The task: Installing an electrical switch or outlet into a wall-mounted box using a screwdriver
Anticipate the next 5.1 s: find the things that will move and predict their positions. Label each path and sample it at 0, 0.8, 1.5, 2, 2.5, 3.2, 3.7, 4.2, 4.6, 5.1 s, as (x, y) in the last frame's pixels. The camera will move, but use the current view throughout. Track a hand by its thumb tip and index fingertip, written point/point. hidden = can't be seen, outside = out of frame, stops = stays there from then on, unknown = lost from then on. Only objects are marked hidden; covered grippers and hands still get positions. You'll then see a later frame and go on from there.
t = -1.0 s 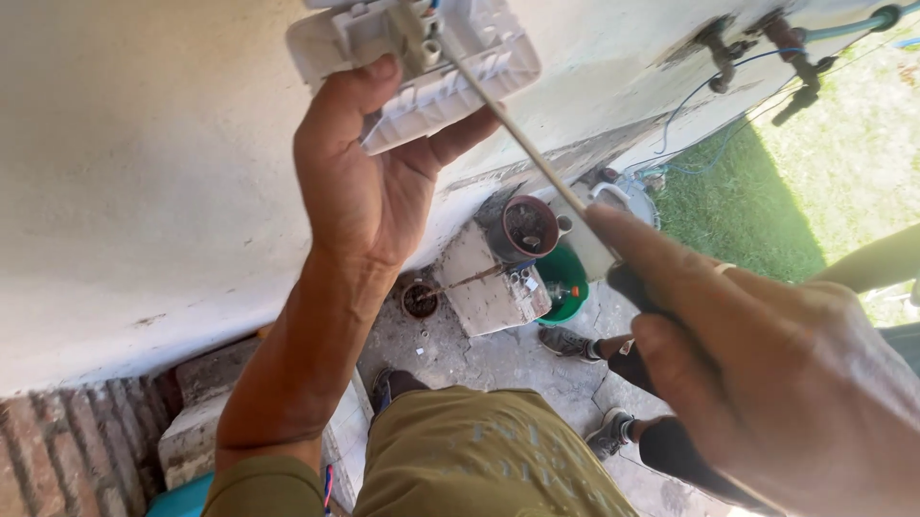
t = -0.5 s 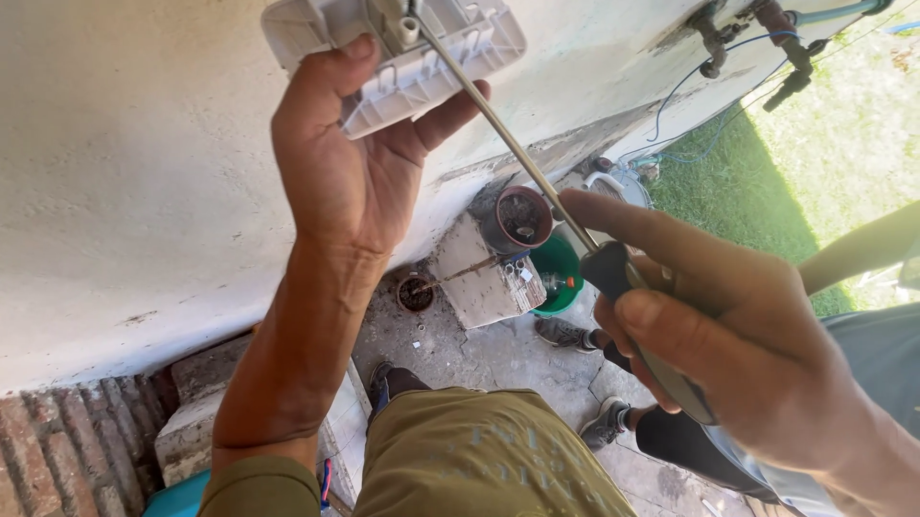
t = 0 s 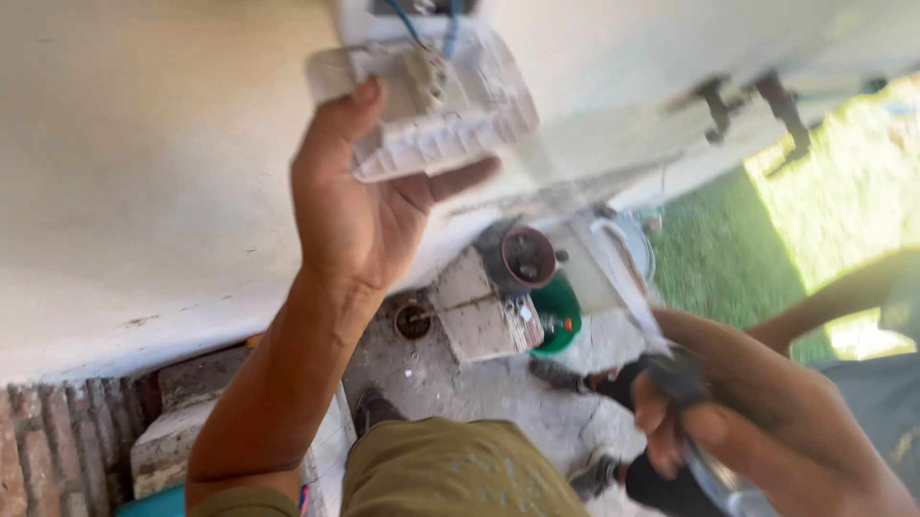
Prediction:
white electrical switch plate: (424, 101) (397, 101) (385, 113) (363, 108) outside outside (461, 16) outside outside outside
long screwdriver with dark blue-gray handle: (661, 352) outside outside outside (626, 7) (619, 5) outside outside outside outside
blue electrical wires: (450, 29) outside (415, 10) outside outside outside outside outside outside hidden
left hand: (375, 106)/(410, 61) (411, 156)/(268, 30) (362, 142)/(266, 6) (413, 149)/outside outside (431, 29)/outside (406, 56)/outside (427, 15)/outside outside outside
right hand: (688, 415)/(644, 316) (427, 15)/(453, 27) (384, 15)/outside (437, 16)/outside outside outside outside outside outside outside

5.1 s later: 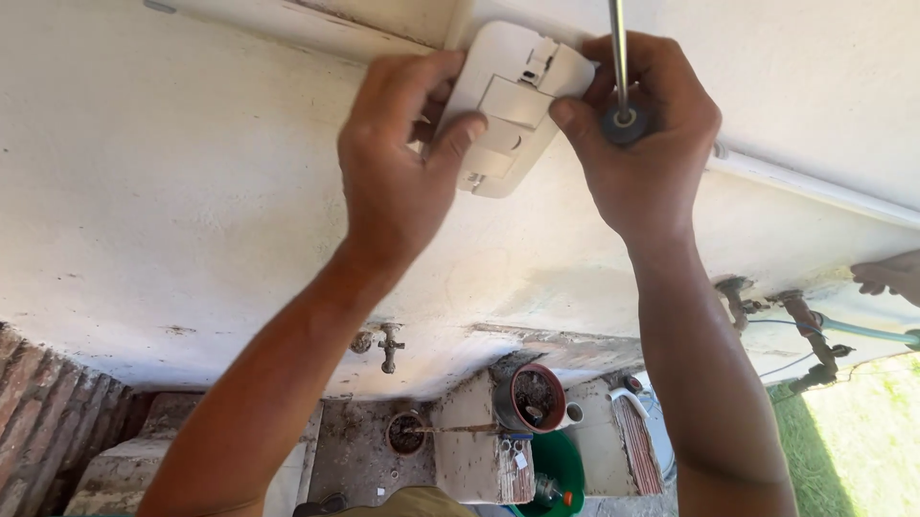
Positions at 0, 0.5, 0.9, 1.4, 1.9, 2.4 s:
left hand: (479, 116)/(459, 64) (484, 101)/(456, 45) (484, 109)/(454, 42) (463, 159)/(481, 75) (452, 174)/(502, 58) (454, 161)/(527, 41)
right hand: (559, 101)/(594, 50) (565, 91)/(597, 58) (565, 84)/(595, 77) (563, 68)/(607, 128) (569, 70)/(599, 115) (572, 72)/(600, 110)

